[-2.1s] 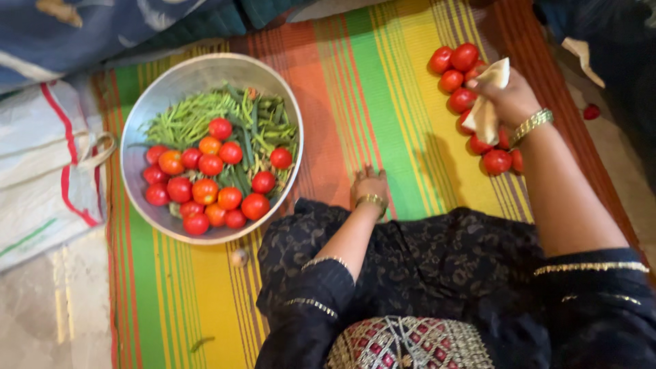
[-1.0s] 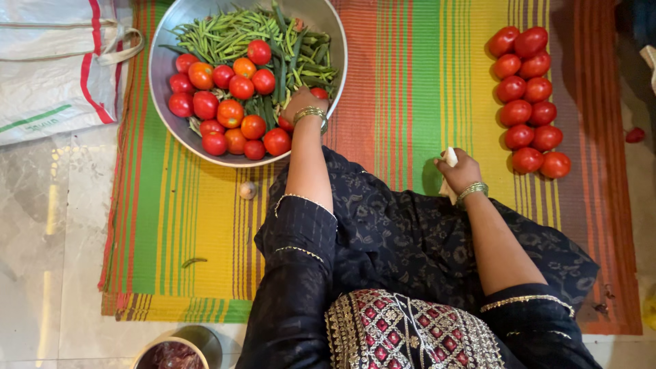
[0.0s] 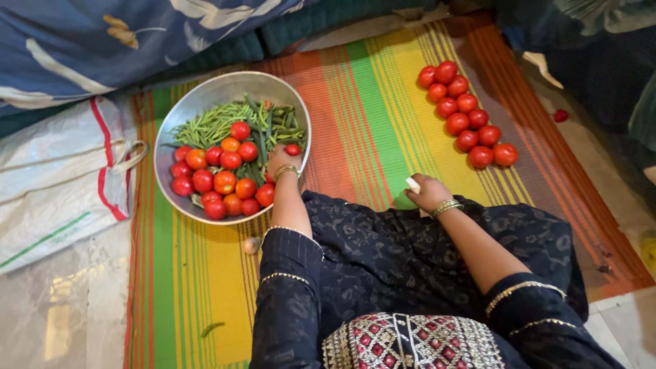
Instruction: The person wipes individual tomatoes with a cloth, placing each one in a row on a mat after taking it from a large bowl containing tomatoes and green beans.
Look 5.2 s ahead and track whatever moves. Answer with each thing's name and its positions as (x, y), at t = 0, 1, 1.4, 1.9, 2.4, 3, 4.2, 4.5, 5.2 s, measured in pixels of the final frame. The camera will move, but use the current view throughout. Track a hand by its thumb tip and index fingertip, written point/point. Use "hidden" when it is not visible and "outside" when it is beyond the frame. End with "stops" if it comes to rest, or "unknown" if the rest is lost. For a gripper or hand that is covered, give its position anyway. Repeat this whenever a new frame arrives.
small white cloth: (414, 187) (398, 173) (416, 176) (426, 173) (418, 158) (493, 135) (420, 174) (384, 187) (380, 185)
red tomato: hidden hidden (388, 162) (408, 175) (400, 163) (479, 132) (414, 160) (399, 173) (371, 200)
left hand: (300, 152)/(281, 145) (364, 154)/(371, 144) (375, 173)/(375, 171) (399, 191)/(391, 183) (419, 245)/(415, 224) (376, 213)/(376, 183) (378, 203)/(374, 207) (372, 184)/(378, 195) (358, 185)/(375, 205)
right hand: (405, 192)/(412, 184) (376, 183)/(386, 156) (393, 185)/(402, 162) (394, 181)/(408, 161) (386, 172)/(400, 149) (487, 112)/(492, 105) (424, 148)/(419, 146) (373, 174)/(378, 178) (367, 182)/(372, 183)

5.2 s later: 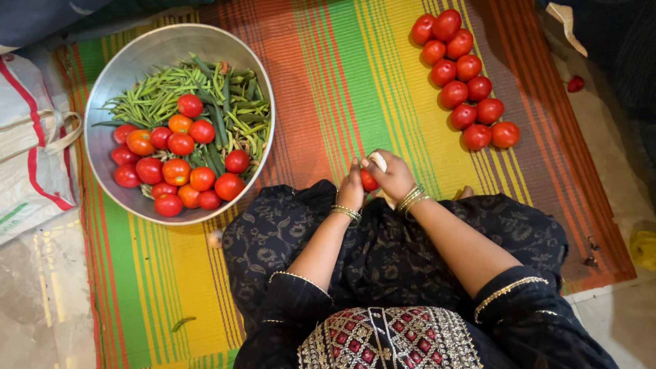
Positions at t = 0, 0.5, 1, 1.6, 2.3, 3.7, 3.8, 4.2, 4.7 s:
small white cloth: (379, 166) (391, 167) (380, 169) (440, 85) (471, 49) (398, 173) (395, 172) (382, 171) (377, 168)
red tomato: (368, 179) (372, 173) (365, 170) (423, 84) (461, 48) (454, 59) stops
left hand: (353, 160)/(372, 180) (385, 173)/(379, 173) (348, 153)/(367, 168) (349, 155)/(353, 170) (358, 163)/(360, 177) (282, 162)/(253, 151) (264, 166)/(254, 161) (280, 138)/(280, 144) (248, 102)/(248, 95)
right hand: (364, 163)/(369, 162) (375, 150)/(380, 158) (364, 164)/(366, 151) (415, 95)/(441, 69) (451, 56)/(472, 43) (379, 166)/(398, 139) (377, 168)/(396, 140) (365, 174)/(376, 154) (362, 174)/(372, 159)

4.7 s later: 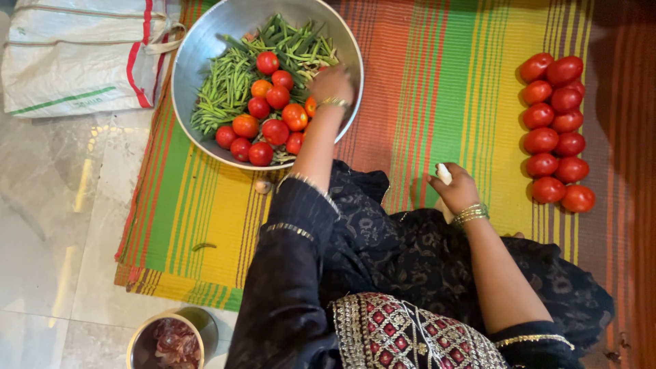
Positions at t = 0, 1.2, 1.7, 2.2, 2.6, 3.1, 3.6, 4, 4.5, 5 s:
small white cloth: (444, 176) (436, 169) (441, 192) (444, 195) (449, 193) (441, 194) (439, 192) (444, 190) stops
large orange-red tomato: (295, 116) (315, 105) (435, 178) (439, 184) (441, 184) (435, 184) (432, 181) (435, 175) stops
left hand: (344, 76)/(344, 70) (321, 104)/(300, 89) (425, 178)/(428, 160) (454, 208)/(441, 162) (456, 205)/(441, 164) (432, 168)/(429, 158) (426, 166)/(426, 163) (441, 175)/(429, 166) (441, 178)/(429, 165) (449, 191)/(430, 162)
right hand: (428, 177)/(441, 167) (422, 169)/(431, 163) (437, 162)/(427, 162) (445, 162)/(436, 174) (445, 162)/(436, 173) (436, 165)/(426, 165) (430, 165)/(426, 168) (444, 160)/(435, 167) (450, 158)/(440, 170) (450, 158)/(440, 171)

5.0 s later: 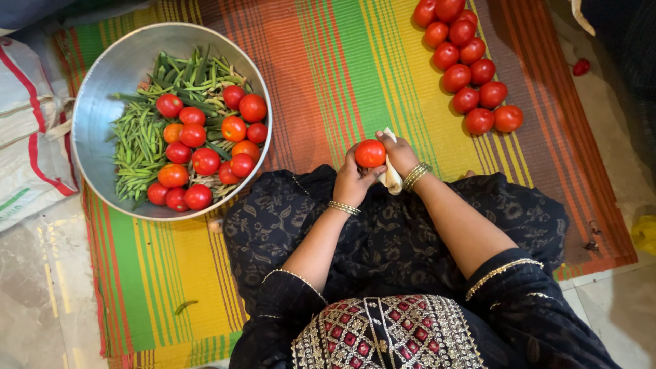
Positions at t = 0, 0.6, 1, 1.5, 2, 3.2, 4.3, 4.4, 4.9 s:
small white cloth: (391, 167) (376, 166) (380, 158) (482, 68) (476, 64) (494, 78) (397, 151) (395, 152) (371, 178)
large orange-red tomato: (370, 154) (355, 152) (362, 140) (475, 47) (469, 52) (466, 59) stops
red tomato: (242, 165) (242, 165) (242, 165) (242, 165) (242, 165) (242, 165) hidden hidden (350, 167)
left hand: (386, 168)/(361, 144) (361, 165)/(344, 140) (369, 162)/(352, 141) (373, 165)/(366, 148) (376, 168)/(371, 155) (377, 166)/(373, 156) (246, 155)/(224, 154) (243, 154)/(222, 151) (366, 176)/(349, 151)
right hand: (379, 132)/(376, 147) (355, 161)/(358, 139) (360, 154)/(367, 130) (465, 54)/(494, 31) (458, 63)/(487, 43) (494, 63)/(536, 39) (383, 145)/(412, 112) (380, 146)/(409, 113) (361, 146)/(350, 152)

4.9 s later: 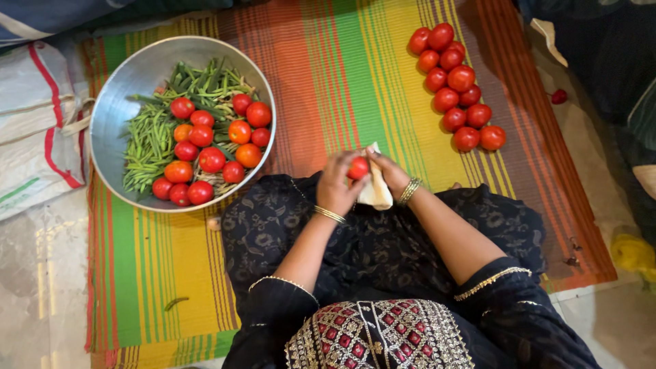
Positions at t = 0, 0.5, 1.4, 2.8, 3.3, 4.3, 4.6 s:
small white cloth: (375, 182) (385, 192) (385, 187) (386, 173) (409, 149) (480, 106) (479, 107)
red tomato: (358, 167) (369, 178) (372, 175) (369, 163) (395, 134) (472, 101) (472, 101)
left hand: (372, 177)/(357, 153) (382, 185)/(364, 164) (365, 169)/(365, 162) (374, 171)/(355, 165) (367, 166)/(363, 172) (371, 171)/(364, 177) (372, 171)/(364, 178)
right hand: (367, 151)/(356, 158) (365, 154)/(359, 170) (370, 152)/(368, 171) (376, 149)/(374, 151) (391, 150)/(392, 119) (462, 113)/(486, 96) (461, 113)/(484, 95)

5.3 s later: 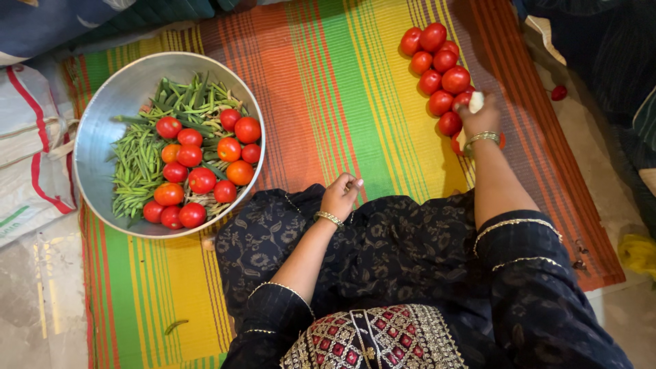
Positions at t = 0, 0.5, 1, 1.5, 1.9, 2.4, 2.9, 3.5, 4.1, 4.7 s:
small white cloth: (475, 105) (448, 132) (391, 183) (376, 187) (367, 181) (376, 188) (357, 196) (367, 177) (382, 196) (387, 206)
orange-red tomato: (229, 150) (229, 150) (229, 150) (227, 151) (223, 152) (251, 149) (346, 198) (363, 198) stops
left hand: (362, 182)/(355, 188) (358, 178)/(351, 181) (223, 159)/(218, 161) (239, 156)/(213, 143) (236, 155)/(210, 145) (260, 153)/(234, 139) (332, 181)/(352, 194) (351, 189)/(363, 196) (376, 199)/(355, 182) (344, 180)/(357, 185)
right hand: (455, 109)/(479, 98) (447, 103)/(454, 92) (371, 179)/(383, 156) (358, 189)/(366, 172) (357, 189)/(361, 175) (356, 166)/(355, 165) (348, 220)/(339, 184) (353, 180)/(361, 181) (354, 173)/(364, 185) (354, 177)/(354, 192)

